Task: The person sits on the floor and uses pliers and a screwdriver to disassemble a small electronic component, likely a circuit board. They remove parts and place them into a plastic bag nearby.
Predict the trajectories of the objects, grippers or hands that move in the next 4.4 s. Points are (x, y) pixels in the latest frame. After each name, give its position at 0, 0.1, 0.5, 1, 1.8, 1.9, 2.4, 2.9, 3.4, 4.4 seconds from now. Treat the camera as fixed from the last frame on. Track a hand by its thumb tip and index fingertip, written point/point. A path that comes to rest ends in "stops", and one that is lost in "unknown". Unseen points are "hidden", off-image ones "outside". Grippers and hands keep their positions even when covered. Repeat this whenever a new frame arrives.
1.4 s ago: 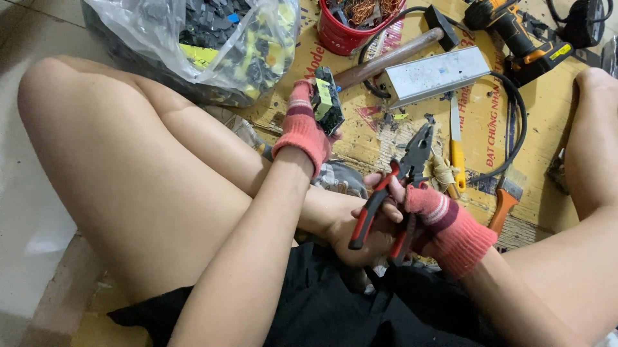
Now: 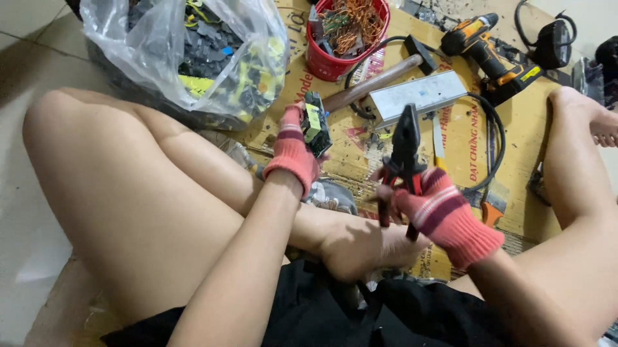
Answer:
small green circuit board with yellow transformer: (315, 124) (319, 125) (329, 135) (333, 158) (316, 126) (317, 135) (312, 132) (333, 149) (325, 175) (357, 158)
red and black pliers: (403, 164) (407, 139) (378, 141) (362, 162) (379, 134) (374, 104) (359, 25) (460, 143) (470, 170) (470, 170)
screwdriver with wrapped beige handle: (420, 187) (420, 187) (420, 187) (420, 187) (420, 187) (420, 187) (420, 187) (420, 187) (456, 186) (478, 206)
left hand: (297, 101)/(313, 111) (300, 101)/(316, 114) (317, 102)/(329, 125) (314, 131)/(331, 151) (315, 115)/(317, 133) (313, 115)/(314, 133) (295, 105)/(296, 128) (345, 155)/(332, 140) (322, 185)/(321, 159) (355, 160)/(348, 150)
right hand: (382, 190)/(373, 183) (385, 171)/(377, 167) (395, 161)/(385, 153) (379, 189)/(374, 158) (361, 145)/(367, 154) (361, 121)/(373, 131) (370, 50)/(382, 60) (468, 137)/(467, 154) (424, 202)/(429, 189) (410, 213)/(404, 190)

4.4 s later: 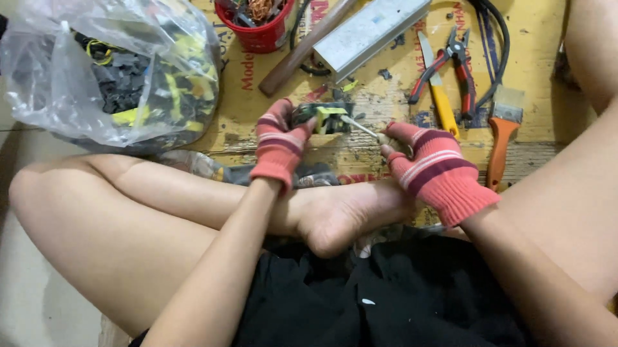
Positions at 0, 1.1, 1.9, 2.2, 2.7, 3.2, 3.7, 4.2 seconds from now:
small green circuit board with yellow transformer: (323, 118) (337, 145) (345, 150) (345, 147) (348, 147) (348, 143) stops
screwdriver with wrapped beige handle: (380, 138) (380, 164) (329, 174) (309, 178) (303, 180) (303, 184) (304, 184) (326, 173)
left hand: (321, 122)/(312, 114) (337, 165)/(333, 134) (343, 157)/(344, 133) stops
right hand: (394, 154)/(383, 132) (389, 165)/(390, 150) (348, 165)/(360, 154) (346, 163)/(360, 150) (341, 168)/(359, 154) (339, 178)/(358, 162) (339, 177)/(359, 160) (366, 168)/(373, 159)

